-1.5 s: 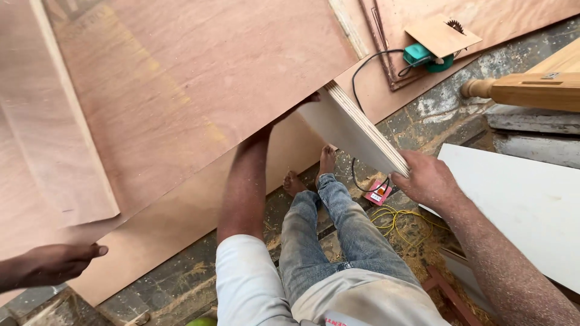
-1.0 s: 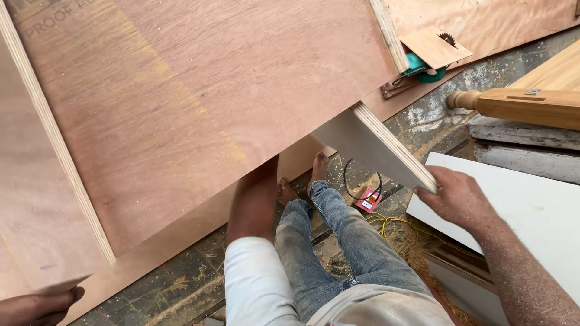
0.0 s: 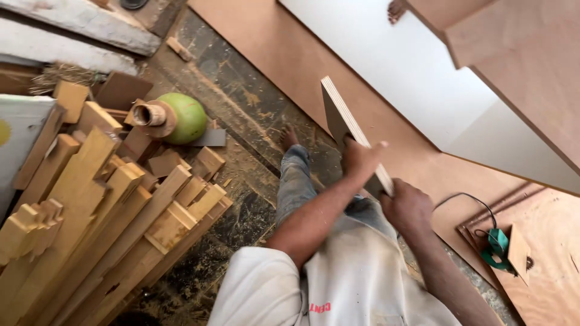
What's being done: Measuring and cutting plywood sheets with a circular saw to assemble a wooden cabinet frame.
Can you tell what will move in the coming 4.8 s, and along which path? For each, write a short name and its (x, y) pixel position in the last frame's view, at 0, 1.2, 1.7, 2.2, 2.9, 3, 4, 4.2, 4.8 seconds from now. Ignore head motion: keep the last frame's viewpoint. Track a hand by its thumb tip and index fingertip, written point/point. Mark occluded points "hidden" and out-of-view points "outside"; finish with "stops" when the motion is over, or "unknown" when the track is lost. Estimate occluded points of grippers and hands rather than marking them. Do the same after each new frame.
narrow white laminated plywood panel: (352, 136) outside outside outside (255, 4) outside outside stops
left hand: (385, 146)/(357, 136) (223, 41)/(221, 19) (224, 39)/(224, 18) (224, 40)/(225, 19) (220, 57)/(216, 17) (222, 55)/(218, 16) (224, 50)/(228, 12) stops
right hand: (381, 195)/(392, 192) (220, 4)/outside (224, 4)/outside (225, 5)/outside outside/(273, 4) outside/(272, 6) outside outside outside

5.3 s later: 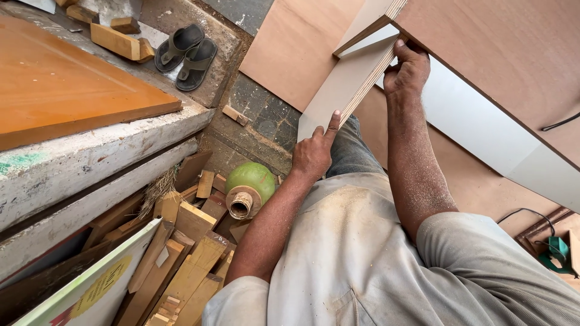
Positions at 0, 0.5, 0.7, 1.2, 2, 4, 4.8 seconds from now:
narrow white laminated plywood panel: (346, 89) (353, 91) (357, 83) (349, 89) (348, 150) (165, 271) hidden
left hand: (320, 144)/(333, 111) (322, 148)/(337, 113) (326, 148)/(339, 113) (328, 147)/(339, 112) (333, 167)/(331, 162) (329, 196)/(340, 196) (461, 250)/(466, 239)
right hand: (397, 43)/(402, 40) (470, 43)/(458, 22) (483, 39)/(466, 12) (430, 47)/(417, 39) (373, 130)/(373, 122) (219, 243)/(218, 252) outside

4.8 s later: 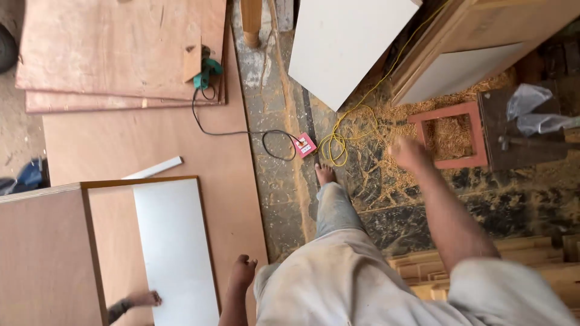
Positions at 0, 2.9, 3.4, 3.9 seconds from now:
large white laminated plywood sheet: hidden (172, 189) (53, 230) (15, 284)
left hand: (255, 261)/(246, 257) outside outside outside

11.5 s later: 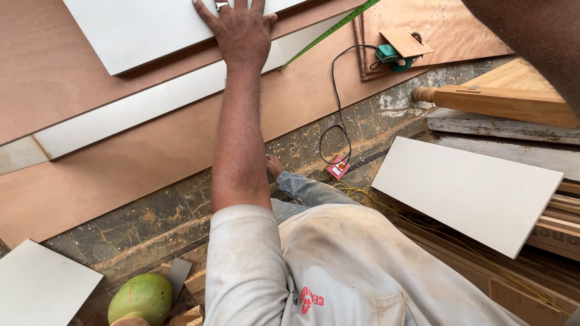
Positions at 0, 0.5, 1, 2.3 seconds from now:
tape measure with black strap: hidden (474, 145) (378, 306) outside
left hand: (274, 14)/outside outside (374, 101)/(375, 69) (514, 306)/(518, 299)

